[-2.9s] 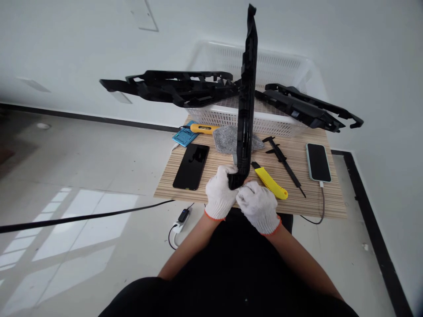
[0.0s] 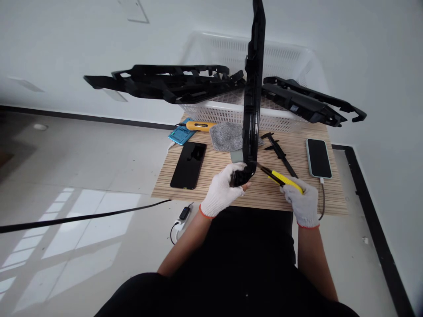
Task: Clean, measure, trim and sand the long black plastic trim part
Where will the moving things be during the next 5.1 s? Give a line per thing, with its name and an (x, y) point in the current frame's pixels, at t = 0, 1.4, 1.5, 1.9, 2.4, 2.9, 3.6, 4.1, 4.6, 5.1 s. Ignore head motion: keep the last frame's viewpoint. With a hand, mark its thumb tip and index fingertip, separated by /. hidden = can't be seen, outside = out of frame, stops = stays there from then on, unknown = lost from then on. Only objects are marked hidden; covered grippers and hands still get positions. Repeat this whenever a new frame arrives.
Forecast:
long black plastic trim part: (252, 95) (256, 106) (257, 103) (258, 97) stops
yellow utility knife: (283, 180) (274, 159) (274, 159) (281, 179) (273, 191) (279, 182) (278, 183) (279, 187) (280, 190) (283, 182)
left hand: (249, 183)/(245, 170) (252, 205)/(255, 175) (254, 202)/(258, 179) (245, 178)/(242, 170) (243, 186)/(244, 173) stops
right hand: (279, 186)/(280, 179) (255, 170)/(259, 174) (255, 169)/(258, 174) (273, 192)/(272, 176) (275, 193)/(273, 182) (275, 190)/(274, 181) (275, 193)/(274, 183) (280, 191)/(278, 183) stops

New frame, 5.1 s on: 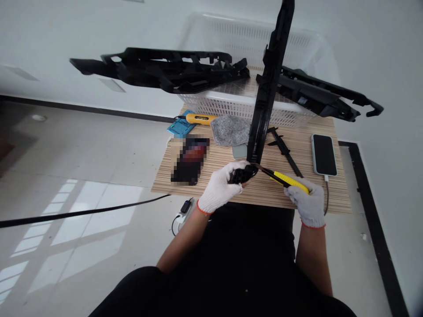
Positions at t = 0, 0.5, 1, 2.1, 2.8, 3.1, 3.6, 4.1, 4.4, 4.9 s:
long black plastic trim part: (267, 89) (268, 90) (270, 91) (277, 97) (261, 104) (260, 108) (255, 111) stops
yellow utility knife: (286, 180) (283, 186) (286, 183) (280, 179) (284, 178) (288, 180) (284, 186) (285, 190) (281, 185) (279, 183)
left hand: (247, 184)/(248, 168) (248, 183)/(247, 170) (249, 184)/(248, 170) (241, 170)/(237, 175) (257, 186)/(251, 180) (253, 182)/(250, 161) (250, 168)/(244, 166) (239, 165)/(242, 160) (238, 160)/(244, 160) (238, 159)/(241, 158)

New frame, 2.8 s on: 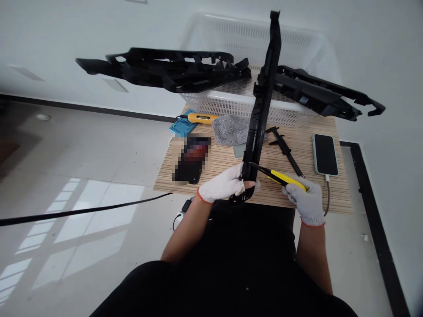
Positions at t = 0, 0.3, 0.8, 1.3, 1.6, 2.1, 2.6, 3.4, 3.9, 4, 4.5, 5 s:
long black plastic trim part: (262, 104) (261, 107) (255, 111) stops
yellow utility knife: (284, 178) (288, 179) (285, 186) (286, 189) (282, 185) (280, 183) (278, 183) (279, 182) (279, 181) (279, 183) (282, 183) (278, 186)
left hand: (258, 185)/(252, 179) (254, 181)/(250, 161) (250, 167)/(245, 166) (239, 165)/(243, 159) (239, 159)/(245, 159) (238, 158)/(242, 157) stops
right hand: (283, 185)/(280, 176) (289, 187)/(286, 177) (287, 193)/(284, 182) (284, 193)/(281, 184) (279, 190)/(279, 180) (279, 190)/(278, 180) (278, 189)/(276, 179) (279, 188)/(277, 180) (280, 187)/(276, 180) (279, 189)/(275, 181) stops

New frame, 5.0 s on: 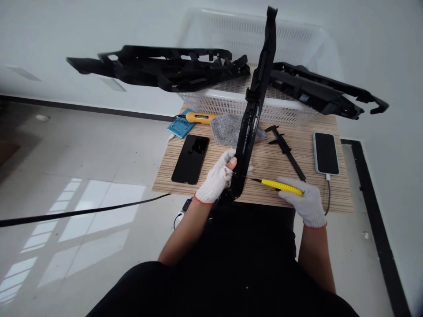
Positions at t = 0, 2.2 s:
long black plastic trim part: (253, 110) (247, 127)
left hand: (238, 158)/(240, 156) (249, 167)/(248, 156)

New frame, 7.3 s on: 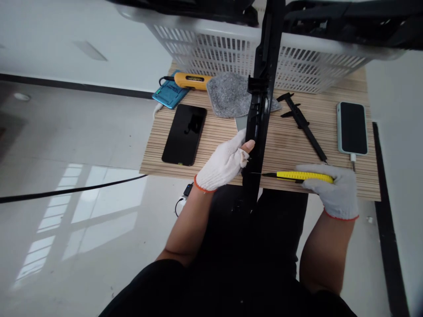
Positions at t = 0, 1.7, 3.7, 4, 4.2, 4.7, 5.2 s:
long black plastic trim part: (260, 110) (259, 124) (254, 138) (254, 138) (254, 138) (252, 139) (250, 139)
yellow utility knife: (299, 176) (296, 157) (293, 176) (292, 176) (292, 175) (293, 176) (295, 180)
left hand: (255, 140)/(259, 137) (253, 144)/(256, 145) (148, 83)/(148, 98) unknown

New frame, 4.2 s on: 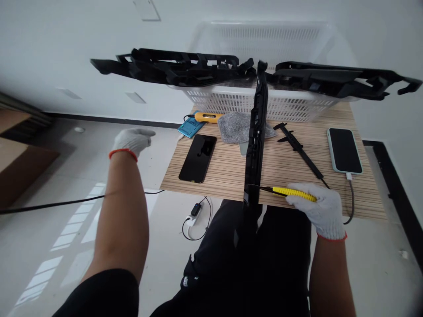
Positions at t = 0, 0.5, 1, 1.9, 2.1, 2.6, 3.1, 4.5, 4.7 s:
long black plastic trim part: (254, 158) (253, 159) (253, 160) (250, 169) (251, 168) (248, 171) (246, 176) (243, 188) (243, 188)
right hand: (285, 195)/(286, 187) (285, 195)/(287, 187) (283, 200)/(284, 187) (284, 200)/(287, 187) (284, 199)/(287, 186) (284, 197)/(287, 185) (282, 197)/(286, 185) (279, 200)/(281, 186) (278, 202)/(281, 188)

